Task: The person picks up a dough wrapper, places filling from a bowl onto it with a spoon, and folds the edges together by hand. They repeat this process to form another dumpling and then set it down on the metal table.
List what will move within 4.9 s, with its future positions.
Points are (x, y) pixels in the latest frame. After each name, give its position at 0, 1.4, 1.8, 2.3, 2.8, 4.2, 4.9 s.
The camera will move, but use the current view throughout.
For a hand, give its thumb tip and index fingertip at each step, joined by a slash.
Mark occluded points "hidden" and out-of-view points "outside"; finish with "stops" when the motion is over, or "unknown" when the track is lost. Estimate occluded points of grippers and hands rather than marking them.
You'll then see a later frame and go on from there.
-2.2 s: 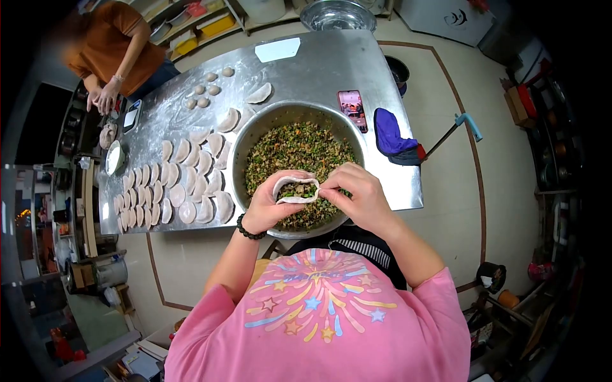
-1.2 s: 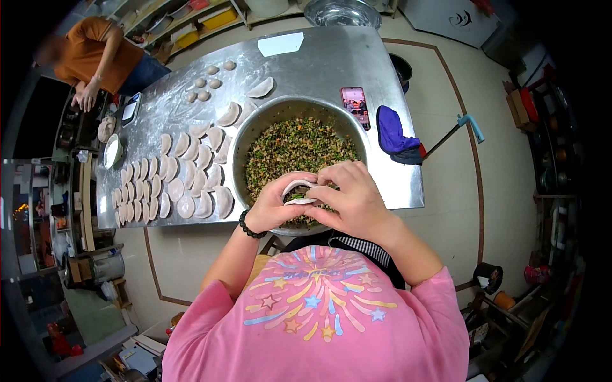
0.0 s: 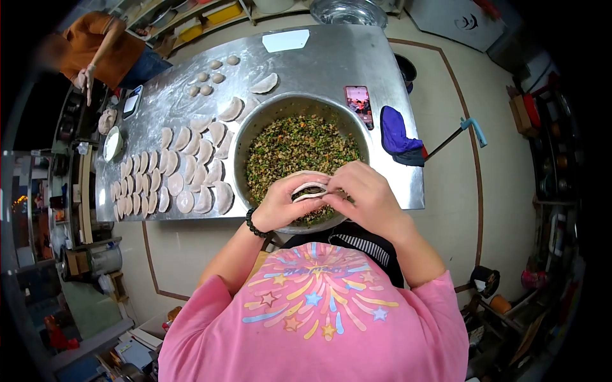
filled dumpling wrapper: (309, 192) (307, 193) (313, 181) (318, 183) (322, 188) (326, 210) (325, 202)
left hand: (321, 206)/(326, 179) (297, 236)/(315, 140) (325, 202)/(334, 173) (327, 201)/(332, 170) (330, 202)/(336, 178) (324, 213)/(323, 208) (326, 195)/(332, 199)
right hand: (331, 199)/(336, 190) (330, 199)/(333, 189) (339, 183)/(341, 169) (337, 187)/(342, 178) (337, 196)/(340, 184) (335, 193)/(341, 195) (334, 189)/(338, 194)

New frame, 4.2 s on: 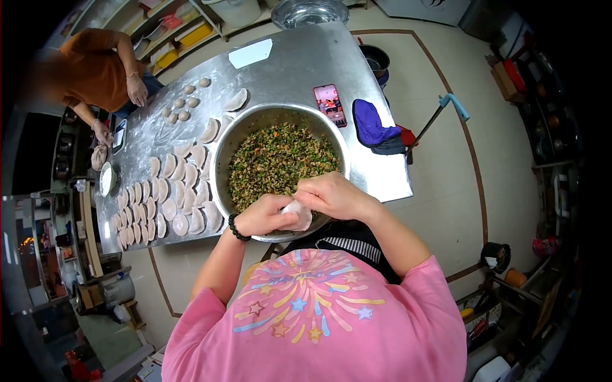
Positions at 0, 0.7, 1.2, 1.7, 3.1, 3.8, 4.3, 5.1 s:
filled dumpling wrapper: (297, 216) (296, 208) (297, 202) (299, 196) (288, 172) (276, 165) (271, 162) (281, 169)
left hand: (296, 219)/(297, 214) (295, 201)/(305, 204) (295, 189)/(309, 197) (290, 184)/(311, 193) (257, 166)/(296, 158) (252, 163)/(274, 148) (246, 161)/(267, 145) (255, 161)/(277, 148)
right hand: (301, 199)/(310, 198) (301, 194)/(308, 197) (306, 197)/(316, 199) (309, 191)/(317, 199) (299, 195)/(306, 204) (291, 188)/(300, 187) (286, 192)/(296, 191) (293, 177)/(302, 179)

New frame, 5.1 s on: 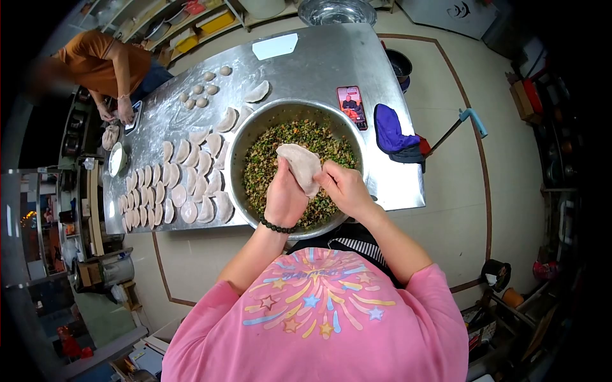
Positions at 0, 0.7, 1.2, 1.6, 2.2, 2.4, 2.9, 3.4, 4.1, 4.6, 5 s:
filled dumpling wrapper: (301, 167) (307, 181) (261, 108) (261, 91) stops
round dough wrapper: (188, 212) (188, 212) (188, 212) (188, 212) (188, 212) (187, 213) (192, 209) (295, 201) (314, 205) (312, 208) (308, 203)
metal spoon: (372, 198) (372, 198) (372, 198) (372, 198) (372, 198) (321, 199) (327, 190) hidden hidden hidden hidden
left hand: (278, 157)/(301, 146) (291, 164)/(311, 163) (262, 92)/(265, 94) (267, 85)/(261, 83) (200, 212)/(199, 216) (188, 215)/(184, 218) (191, 208)/(181, 214) (281, 189)/(287, 189) (302, 191)/(309, 192) (299, 194)/(307, 191) (295, 194)/(303, 193)
right hand: (315, 177)/(323, 180) (317, 177)/(327, 179) (359, 165)/(357, 173) (398, 181)/(393, 191) (361, 195)/(369, 185) (354, 203)/(358, 192) (348, 199)/(349, 196) (292, 188)/(292, 183) (307, 190)/(307, 187) (304, 194)/(304, 189) (302, 190)/(302, 185)

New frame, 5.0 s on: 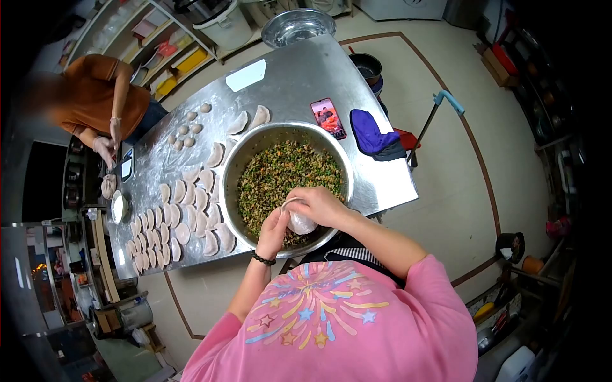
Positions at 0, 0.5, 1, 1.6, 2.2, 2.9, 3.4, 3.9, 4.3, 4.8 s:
round dough wrapper: (299, 219) (299, 218) (300, 219) (295, 212) (295, 212) (301, 216) (300, 212) (301, 214) (302, 214) (288, 210)
left hand: (285, 212)/(294, 210) (286, 210)/(294, 209) (286, 207)/(293, 204) (287, 206)/(296, 199) (284, 204)/(291, 198) (285, 204)/(294, 201) (290, 206)/(296, 202) (294, 206)/(298, 201) (296, 206)/(301, 204) (260, 199)/(277, 196)

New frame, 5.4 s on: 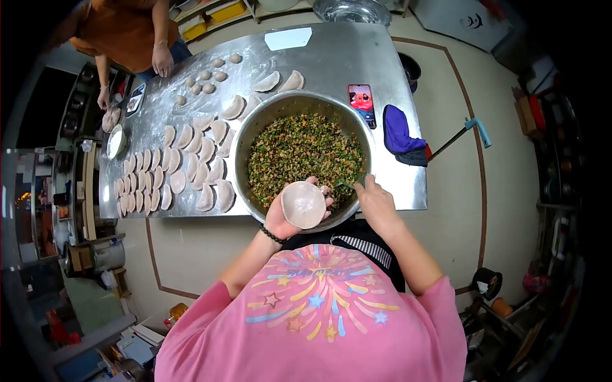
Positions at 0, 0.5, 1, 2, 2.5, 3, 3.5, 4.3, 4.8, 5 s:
round dough wrapper: (303, 204) (277, 209) (281, 220) (296, 173) (259, 187) (283, 195) (286, 179) (325, 196) (325, 188) (326, 189)
metal spoon: (348, 186) (311, 142) (312, 180) (300, 159) (328, 171) (296, 176) (340, 169) (381, 193) hidden hidden
left hand: (294, 183)/(314, 179) (267, 197)/(280, 190) (269, 207)/(284, 199) (281, 155)/(299, 150) (247, 176)/(256, 168) (270, 182)/(286, 177) (272, 164)/(286, 157) (321, 185)/(330, 180) (329, 206)/(327, 176) (329, 205)/(328, 175)
right hand: (364, 196)/(363, 191) (325, 155)/(324, 150) (324, 182)/(316, 180) (340, 177)/(326, 163) (349, 174)/(344, 169) (329, 185)/(317, 176) (363, 181)/(355, 173) (328, 208)/(331, 199) (344, 206)/(351, 177) (347, 206)/(355, 183)

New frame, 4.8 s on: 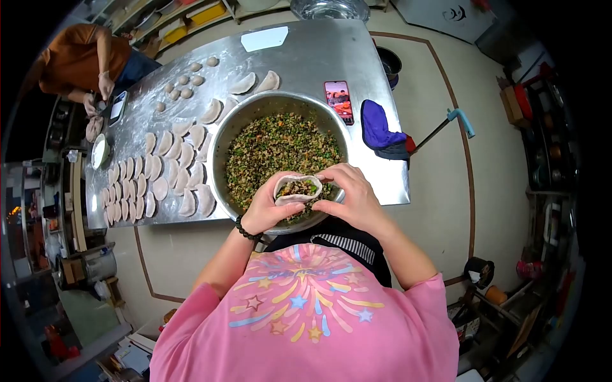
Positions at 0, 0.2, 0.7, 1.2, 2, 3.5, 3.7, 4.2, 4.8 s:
round dough wrapper: (297, 189) (298, 190) (298, 193) (295, 192) (296, 194) (300, 199) stops
left hand: (302, 207)/(300, 176) (302, 206)/(300, 176) (301, 206)/(299, 179) (299, 206)/(298, 179) (299, 208)/(299, 184) (309, 212)/(310, 190) stops
right hand: (318, 206)/(323, 177) (320, 207)/(326, 183) (322, 205)/(326, 191) (321, 198)/(324, 187) (323, 201)/(326, 184) (316, 204)/(319, 192) (317, 205)/(320, 194) (315, 203)/(320, 193) (313, 208)/(313, 198)

